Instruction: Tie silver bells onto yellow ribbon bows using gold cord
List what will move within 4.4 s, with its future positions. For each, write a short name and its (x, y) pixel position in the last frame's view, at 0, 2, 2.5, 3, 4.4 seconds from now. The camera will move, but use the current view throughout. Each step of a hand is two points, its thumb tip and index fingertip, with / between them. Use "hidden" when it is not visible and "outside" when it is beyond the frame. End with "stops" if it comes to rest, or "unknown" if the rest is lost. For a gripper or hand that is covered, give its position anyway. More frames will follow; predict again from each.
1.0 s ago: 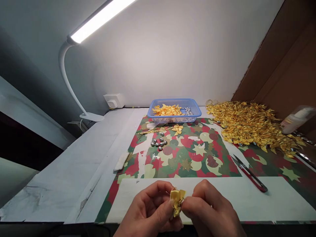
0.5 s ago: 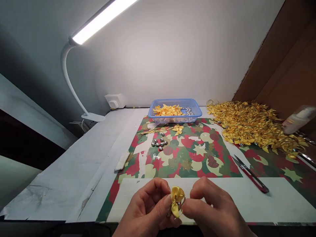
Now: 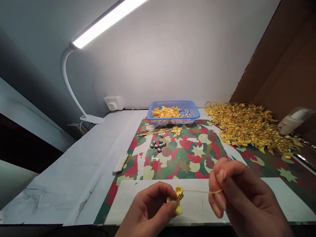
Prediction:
yellow ribbon bow with bell and gold loop: hidden (173, 199) (174, 193) (173, 193) (170, 190)
needle with yellow thread: (202, 192) hidden hidden hidden (178, 192)
right hand: (223, 177)/(222, 187) (185, 193)/(177, 195) (184, 195)/(180, 207) (183, 194)/(179, 206) (187, 172)/(185, 181)

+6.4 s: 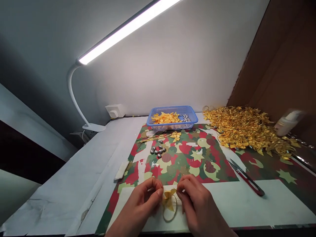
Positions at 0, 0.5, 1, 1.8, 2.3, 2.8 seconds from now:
yellow ribbon bow with bell and gold loop: (169, 199) (171, 199) (174, 201) (173, 197) (161, 190) (183, 192)
needle with yellow thread: hidden hidden hidden hidden (191, 185) (211, 193)
left hand: (168, 186)/(163, 197) (168, 194)/(169, 192) (166, 200)/(172, 211) (168, 194)/(170, 203) (156, 189)/(156, 198) (181, 191)/(186, 196)
right hand: (183, 191)/(179, 201) (188, 188)/(184, 198) (188, 186)/(186, 198) (189, 185)/(185, 197) (219, 180)/(218, 190) (240, 177)/(235, 172)

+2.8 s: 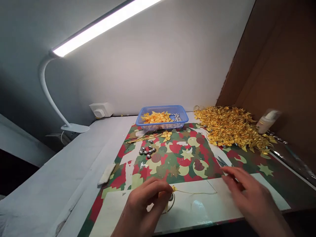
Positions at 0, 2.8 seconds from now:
yellow ribbon bow with bell and gold loop: (171, 194) (169, 203)
red-handled thread snips: (224, 165) (213, 173)
needle with yellow thread: (198, 193) (193, 204)
left hand: (169, 193)/(174, 198) (172, 204)/(168, 188)
right hand: (226, 175)/(222, 170) (211, 178)/(208, 166)

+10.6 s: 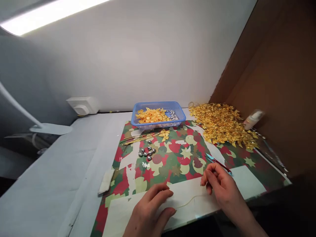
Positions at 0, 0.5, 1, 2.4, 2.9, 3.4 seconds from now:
needle with yellow thread: (192, 199) hidden hidden (162, 177) (170, 168) (172, 170)
left hand: (168, 203)/(172, 196) (108, 195)/(105, 183) (180, 166)/(188, 165) (152, 165)/(155, 162) unknown

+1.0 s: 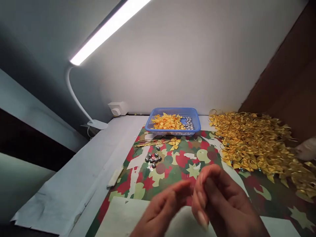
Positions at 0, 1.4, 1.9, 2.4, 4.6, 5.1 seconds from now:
needle with yellow thread: hidden (154, 192) (155, 190) (164, 189) hidden hidden
left hand: (171, 189)/(184, 189) (148, 175)/(151, 173) unknown

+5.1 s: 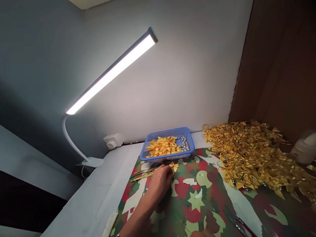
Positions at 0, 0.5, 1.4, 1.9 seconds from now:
needle with yellow thread: hidden (187, 222) (167, 230) (163, 234)
yellow ribbon bow: (172, 168) (166, 226) outside outside
left hand: (176, 171)/(175, 166) (169, 219)/(170, 219) outside outside

